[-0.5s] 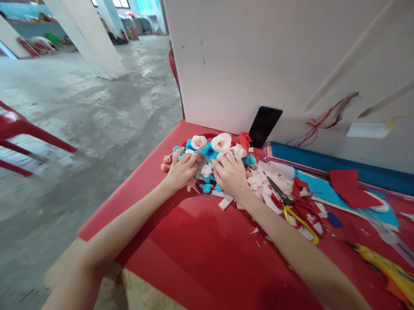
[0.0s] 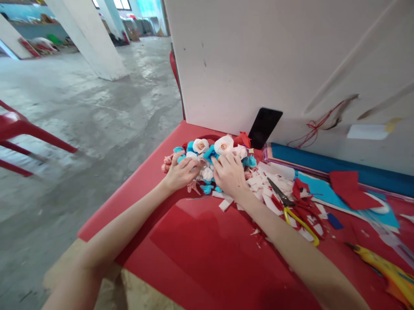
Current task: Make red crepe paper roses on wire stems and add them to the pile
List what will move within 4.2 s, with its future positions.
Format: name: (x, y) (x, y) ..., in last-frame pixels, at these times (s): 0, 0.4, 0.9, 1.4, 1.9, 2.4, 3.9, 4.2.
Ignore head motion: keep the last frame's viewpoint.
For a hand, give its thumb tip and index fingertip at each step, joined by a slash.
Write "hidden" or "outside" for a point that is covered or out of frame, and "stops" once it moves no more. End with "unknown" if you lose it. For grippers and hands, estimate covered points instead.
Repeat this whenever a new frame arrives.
red crepe paper rose: (242, 140) (242, 140) (242, 140) (244, 140) (236, 119) (251, 97) (216, 142) (215, 142)
peach crepe paper rose: (201, 146) (201, 144) (201, 144) hidden hidden hidden (229, 143) (228, 144)
left hand: (196, 170)/(200, 170) (198, 171)/(200, 163) (195, 168)/(204, 163) (220, 161)/(232, 152) (218, 165)/(227, 158) (217, 159)/(225, 153) (206, 137)/(209, 133) unknown
right hand: (214, 166)/(212, 159) (211, 162)/(212, 154) (238, 147)/(236, 139) (243, 137)/(245, 133) (229, 114)/(231, 109) (247, 105)/(246, 90) (227, 144)/(228, 141) unknown

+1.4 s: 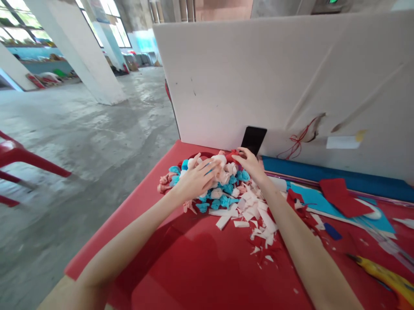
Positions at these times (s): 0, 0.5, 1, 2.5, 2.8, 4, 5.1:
red crepe paper rose: (234, 157) (224, 140) (231, 124) (208, 161) stops
left hand: (213, 178)/(223, 170) (211, 183)/(220, 174) (209, 177)/(217, 170) (199, 156)/(201, 152) unknown
right hand: (233, 153)/(235, 149) (218, 135)/(220, 131) (231, 129)/(228, 117) (219, 161)/(220, 157) unknown

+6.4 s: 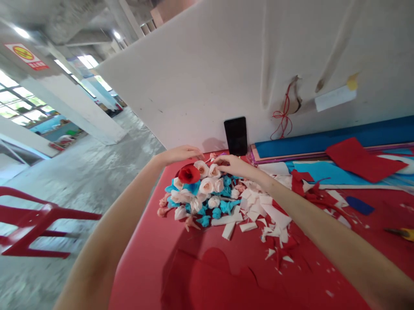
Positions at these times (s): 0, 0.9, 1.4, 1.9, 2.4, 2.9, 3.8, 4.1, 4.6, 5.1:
small red crepe paper petal: hidden hidden hidden hidden hidden hidden (237, 274) (237, 274) (246, 283) (255, 271)
left hand: (203, 155)/(206, 161) (168, 189)/(171, 184) unknown
right hand: (212, 168)/(211, 164) (223, 166)/(223, 162) (205, 163)/(205, 165) (205, 155)/(205, 157) (223, 162)/(225, 157) (332, 307)/outside outside/(362, 304) outside/(341, 306) outside/(339, 308) outside/(337, 306)

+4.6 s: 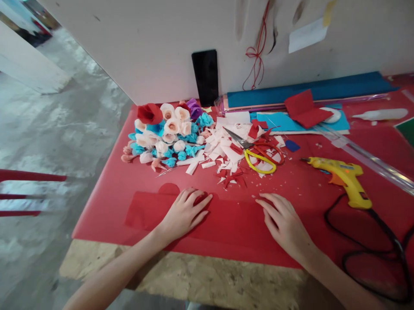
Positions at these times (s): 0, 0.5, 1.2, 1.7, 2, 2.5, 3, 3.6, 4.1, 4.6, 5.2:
thin wire stem: (165, 172) (165, 172) (165, 172) (165, 172) (165, 172) hidden hidden hidden hidden (175, 196) (251, 190)
small red crepe paper petal: (201, 198) (209, 191) (215, 196) (214, 193) (212, 194) (194, 194) stops
left hand: (205, 211)/(212, 197) (212, 196)/(212, 192) (211, 200)/(214, 202) (215, 198)/(218, 198) (206, 202)/(215, 201) (165, 173)/(168, 173) (166, 176)/(165, 177) (155, 181)/(158, 185) (168, 183)/(167, 175) (155, 219)/(154, 225) (236, 243)/(229, 244)
right hand: (270, 212)/(257, 202) (268, 212)/(256, 201) (268, 211)/(257, 200) (263, 210)/(261, 205) (262, 209)/(261, 203) (262, 208)/(261, 202) (266, 210)/(263, 204) (270, 213)/(262, 209) (270, 214)/(262, 211) (269, 219)/(261, 217) (247, 219)/(245, 229)

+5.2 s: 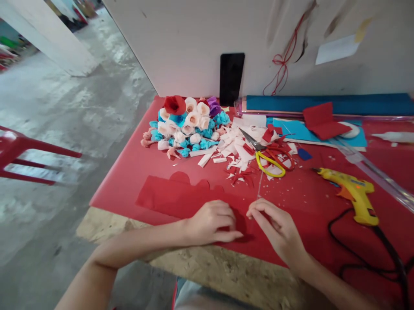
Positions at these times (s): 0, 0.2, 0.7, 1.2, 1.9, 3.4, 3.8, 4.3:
thin wire stem: (260, 187) (254, 187) (245, 190) (243, 191) (243, 191) (243, 191) (243, 191) (253, 193)
small red crepe paper petal: (203, 185) (207, 186) (216, 189) (219, 190) (220, 188) (220, 191) (220, 191) (223, 189)
left hand: (240, 233)/(232, 232) (216, 194)/(221, 190) (214, 193)/(217, 193) (212, 194)/(221, 187) (216, 192)/(221, 190) (214, 191)/(219, 193) (214, 192)/(219, 194) (215, 184)/(216, 185)
right hand: (255, 210)/(251, 220) (253, 204)/(250, 212) (245, 208)/(243, 214) (245, 211)/(243, 214) (245, 210)/(242, 215) (245, 209)/(241, 214) (244, 210)/(242, 215) (251, 208)/(250, 219)

